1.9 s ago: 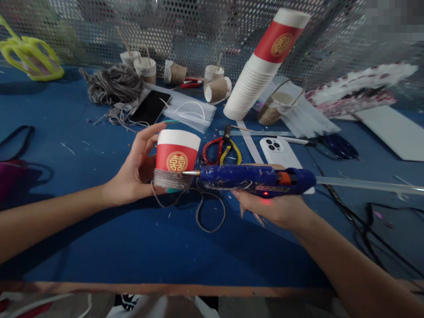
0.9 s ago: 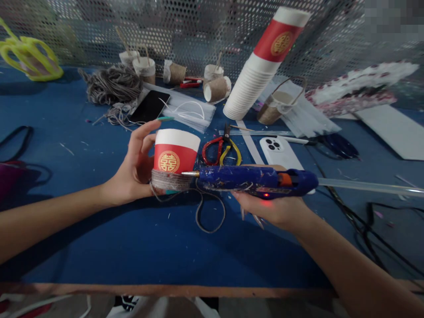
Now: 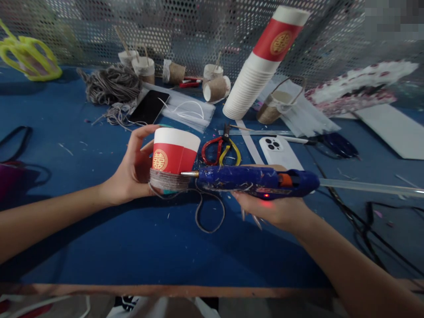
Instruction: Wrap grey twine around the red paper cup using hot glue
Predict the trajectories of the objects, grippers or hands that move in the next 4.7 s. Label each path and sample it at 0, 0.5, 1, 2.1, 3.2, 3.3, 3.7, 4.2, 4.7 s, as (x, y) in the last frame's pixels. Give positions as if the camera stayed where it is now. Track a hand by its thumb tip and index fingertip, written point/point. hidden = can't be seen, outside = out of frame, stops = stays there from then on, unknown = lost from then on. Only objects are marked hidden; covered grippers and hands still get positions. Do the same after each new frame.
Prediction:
red and white paper cup with twine-wrapped base: (174, 159) (174, 158) (172, 155) (169, 149) (172, 158) (172, 156) (172, 157) (174, 159) (176, 161)
blue hot glue gun: (256, 180) (256, 180) (260, 179) (275, 164) (226, 154) stops
grey twine strand: (206, 208) (206, 208) (206, 208) (206, 208) (206, 208) (206, 208) (196, 204) (198, 198) (199, 199)
left hand: (167, 197)/(163, 132) (167, 195)/(162, 125) (167, 192)/(158, 125) (168, 179)/(154, 116) (173, 174)/(165, 132) (172, 172)/(164, 134) (170, 171)/(169, 135) (169, 171)/(175, 139) (173, 174)/(179, 141)
right hand: (228, 187)/(238, 194) (230, 189)/(238, 197) (232, 187)/(247, 201) (238, 167)/(248, 169) (189, 197)/(206, 177) (187, 197)/(201, 176) (199, 199)/(192, 203) (201, 175)/(217, 200) (207, 166)/(220, 190)

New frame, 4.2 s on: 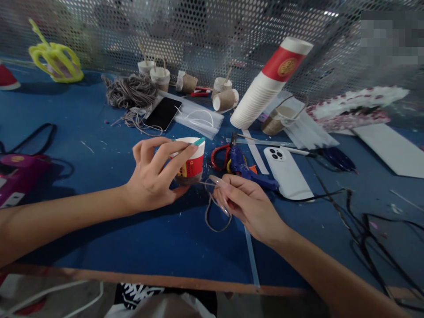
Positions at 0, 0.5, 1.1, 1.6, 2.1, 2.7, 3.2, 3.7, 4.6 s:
red and white paper cup with twine-wrapped base: (191, 163) (194, 165) (197, 166) (202, 169) (202, 170) (203, 170) (202, 173) (202, 177) (204, 179)
grey twine strand: (212, 200) (213, 200) (213, 201) (215, 203) (216, 204) (217, 205) (218, 207) stops
left hand: (184, 173)/(196, 146) (187, 176)/(201, 148) (190, 180)/(199, 148) (190, 186)/(189, 176) (187, 184)/(190, 179) (185, 185)/(193, 184) (185, 189)/(192, 188) (190, 202)/(189, 155) (189, 207)/(191, 155)
right hand: (217, 179)/(230, 202) (222, 171)/(232, 193) (222, 172)/(233, 193) (225, 173)/(233, 195) (225, 178)/(235, 198) (226, 179)/(235, 198) (223, 181)/(233, 200) (222, 184)/(232, 203) (227, 182)/(235, 180)

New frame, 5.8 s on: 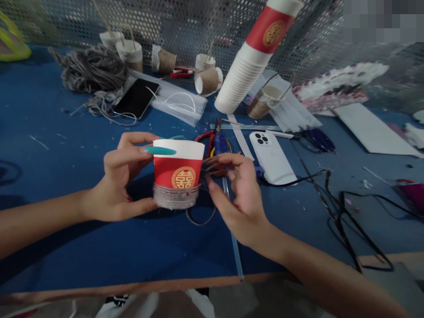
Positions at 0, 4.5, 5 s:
left hand: (162, 200)/(149, 150) (163, 191)/(167, 144) (164, 190)/(171, 145)

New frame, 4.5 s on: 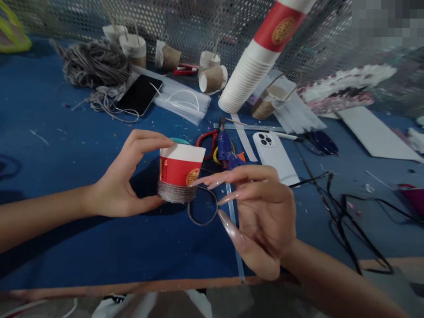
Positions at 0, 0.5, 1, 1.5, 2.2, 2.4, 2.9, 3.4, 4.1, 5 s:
left hand: (165, 189)/(171, 142) (166, 188)/(176, 143) (168, 186)/(179, 144) (170, 186)/(183, 146) (172, 190)/(187, 149) (176, 190)/(187, 143) (179, 194)/(190, 148) (180, 190)/(190, 151) (180, 195)/(191, 154) (178, 194)/(185, 149)

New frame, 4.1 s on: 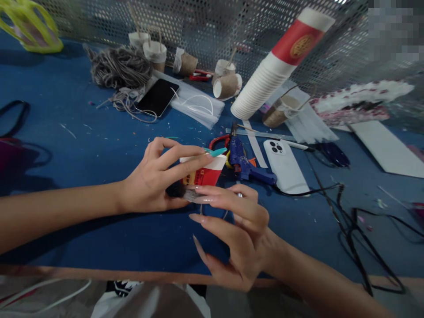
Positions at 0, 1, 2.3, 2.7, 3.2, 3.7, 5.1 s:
red and white paper cup with twine-wrapped base: (203, 178) (200, 176) (198, 169) (196, 169) (193, 166) (193, 166) (198, 171)
grey twine strand: (205, 208) (205, 208) (205, 208) (205, 208) (209, 202) (216, 204) (220, 200)
left hand: (196, 195)/(211, 157) (194, 194)/(208, 152) (186, 182)/(198, 139) (188, 183)/(190, 140) (191, 186)/(184, 143) (190, 187)/(183, 142) (186, 185)/(201, 144)

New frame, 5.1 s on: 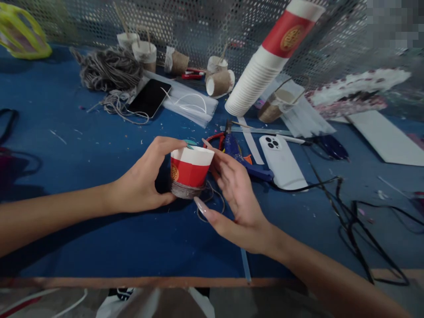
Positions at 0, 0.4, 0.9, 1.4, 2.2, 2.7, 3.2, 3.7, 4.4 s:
red and white paper cup with twine-wrapped base: (190, 171) (190, 173) (191, 173) (191, 173) (190, 174) (190, 174) (191, 174) (190, 175) (185, 164)
left hand: (180, 186)/(190, 143) (179, 186)/(194, 146) (180, 187)/(194, 147) (180, 187)/(193, 149) (178, 186)/(193, 152) (180, 188)/(194, 154) (180, 187)/(194, 154) (178, 187)/(195, 155) (174, 184)/(187, 131)

